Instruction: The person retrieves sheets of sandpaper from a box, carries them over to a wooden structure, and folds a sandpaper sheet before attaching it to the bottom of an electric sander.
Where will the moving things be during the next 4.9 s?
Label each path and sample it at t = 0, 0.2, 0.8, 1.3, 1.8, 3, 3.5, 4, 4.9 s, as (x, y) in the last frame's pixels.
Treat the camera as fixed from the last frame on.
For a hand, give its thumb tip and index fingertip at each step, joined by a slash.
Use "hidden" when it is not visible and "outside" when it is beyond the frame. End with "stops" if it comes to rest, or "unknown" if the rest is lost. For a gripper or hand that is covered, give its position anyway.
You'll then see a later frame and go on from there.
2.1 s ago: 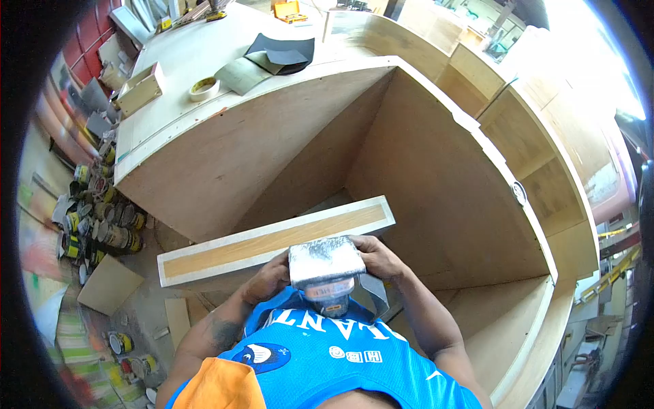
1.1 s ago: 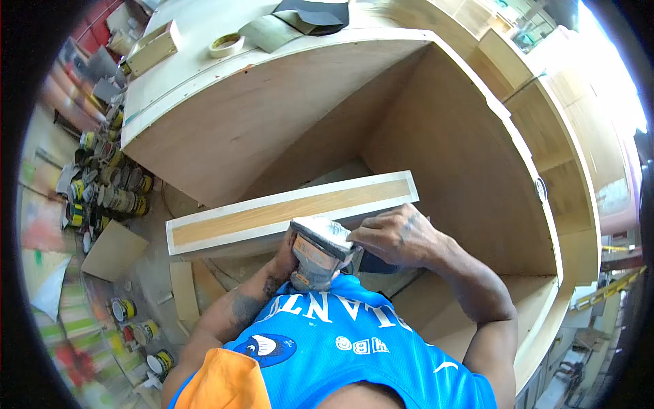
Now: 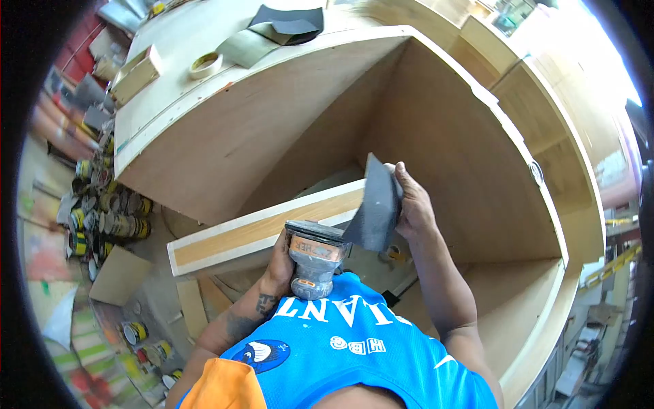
gray and orange electric palm sander: (315, 259) (316, 260) (344, 272) (352, 277) (350, 272) (355, 270) (353, 266) (355, 265) (353, 275)
black sandpaper sheet: (375, 207) (373, 217) (384, 199) (373, 205) (373, 197) (374, 195) (373, 191) (376, 192) (374, 202)
left hand: (278, 220)/(317, 223) (289, 221)/(325, 225) (325, 214)/(355, 220) (342, 232)/(351, 215) (344, 228)/(346, 221) (329, 228)/(325, 221) (329, 222)/(322, 222) (332, 222)/(327, 220) (337, 247)/(352, 223)
right hand: (401, 162)/(383, 165) (399, 204)/(387, 191) (397, 223)/(392, 197) (381, 215)/(375, 203) (376, 238)/(373, 212) (391, 233)/(399, 233) (388, 232)/(399, 232) (389, 233)/(400, 230) (372, 239)/(368, 229)

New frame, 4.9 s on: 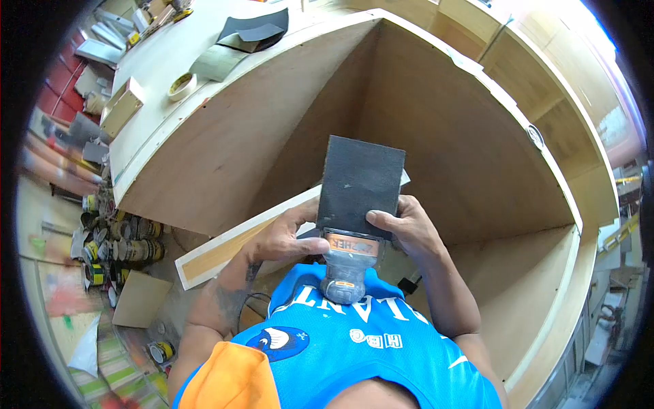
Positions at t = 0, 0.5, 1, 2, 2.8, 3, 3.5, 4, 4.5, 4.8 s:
gray and orange electric palm sander: (348, 264) (349, 267) (349, 269) (346, 230) (388, 179) (382, 185) (324, 187) (346, 276) (343, 288) (346, 290)
black sandpaper sheet: (361, 186) (365, 188) (358, 191) (337, 156) (355, 117) (369, 152) (315, 147) (347, 239) (343, 250) (348, 252)
left hand: (326, 236)/(342, 211) (321, 261)/(340, 231) (318, 261)/(337, 235) (337, 185)/(345, 183) (316, 155)/(347, 127) (380, 220)/(362, 142) (329, 197)/(326, 166) (329, 296)/(349, 233) (325, 248)/(340, 241) (335, 261)/(344, 240)
right hand: (363, 224)/(359, 215) (369, 214)/(365, 208) (355, 225)/(353, 215) (415, 191)/(395, 191) (400, 208)/(418, 188) (376, 217)/(393, 203) (412, 320)/(386, 271) (368, 252)/(359, 232) (372, 261)/(359, 243) (366, 256)/(360, 241)

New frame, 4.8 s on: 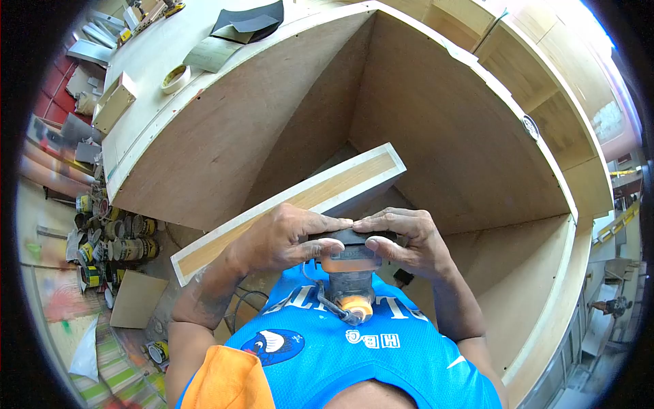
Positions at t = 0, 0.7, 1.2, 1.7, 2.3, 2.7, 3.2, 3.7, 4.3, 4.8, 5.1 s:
gray and orange electric palm sander: (350, 276) (354, 272) (356, 264) (361, 259) (359, 256) (356, 257) (358, 256) (362, 257) (363, 257) (366, 262) (368, 265)
black sandpaper sheet: (350, 237) (356, 232) (356, 224) (362, 220) (360, 214) (357, 210) (354, 209) (363, 217) (365, 217) (370, 223) (372, 227)
left hand: (339, 246)/(347, 225) (345, 242)/(352, 221) (347, 234)/(355, 214) (347, 232)/(353, 209) (346, 217)/(351, 201) (342, 213)/(349, 202) (330, 204)/(346, 195) (355, 224)/(364, 210) (355, 224)/(366, 209) (357, 227)/(367, 215) (360, 230)/(370, 218)
right hand: (369, 241)/(362, 226) (366, 239)/(363, 219) (383, 229)/(372, 216) (384, 225)/(373, 210) (382, 221)/(372, 213) (369, 218)/(366, 208) (376, 216)/(373, 209) (383, 221)/(374, 215) (383, 220)/(378, 216) (387, 228)/(384, 221) (396, 232)/(391, 227)

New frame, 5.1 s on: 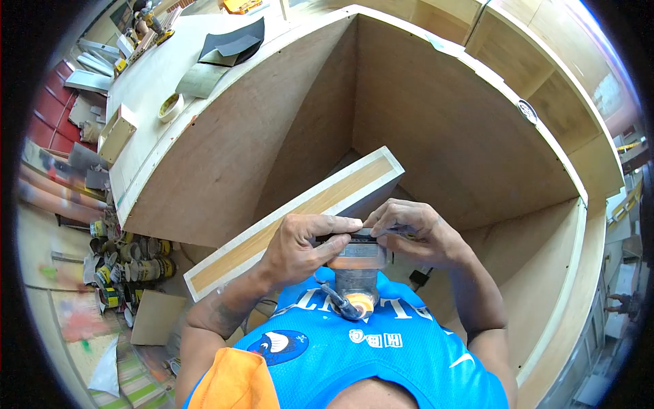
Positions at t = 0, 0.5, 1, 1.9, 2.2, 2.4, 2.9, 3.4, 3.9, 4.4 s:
gray and orange electric palm sander: (357, 272) (358, 272) (357, 271) (372, 275) (362, 278) (347, 279) (338, 292) (348, 301) (359, 302) (357, 304)
black sandpaper sheet: (359, 234) (355, 232) (356, 234) (386, 233) (358, 241) (342, 245) (322, 267) (329, 275) (340, 276) (345, 276)
left hand: (345, 239)/(355, 225) (336, 239)/(346, 224) (324, 248)/(342, 229) (393, 234)/(379, 245) (370, 237)/(366, 247) (337, 238)/(356, 245) (304, 278)/(319, 258) (308, 291)/(320, 267) (319, 297)/(329, 277) (346, 269)/(341, 250)
right hand: (384, 237)/(378, 232) (394, 239)/(381, 235) (394, 241)/(380, 236) (397, 234)/(389, 223) (381, 238)/(374, 230) (366, 245)/(362, 238) (344, 258)/(339, 252) (349, 267)/(346, 260) (358, 267)/(355, 261) (360, 269)/(360, 263)

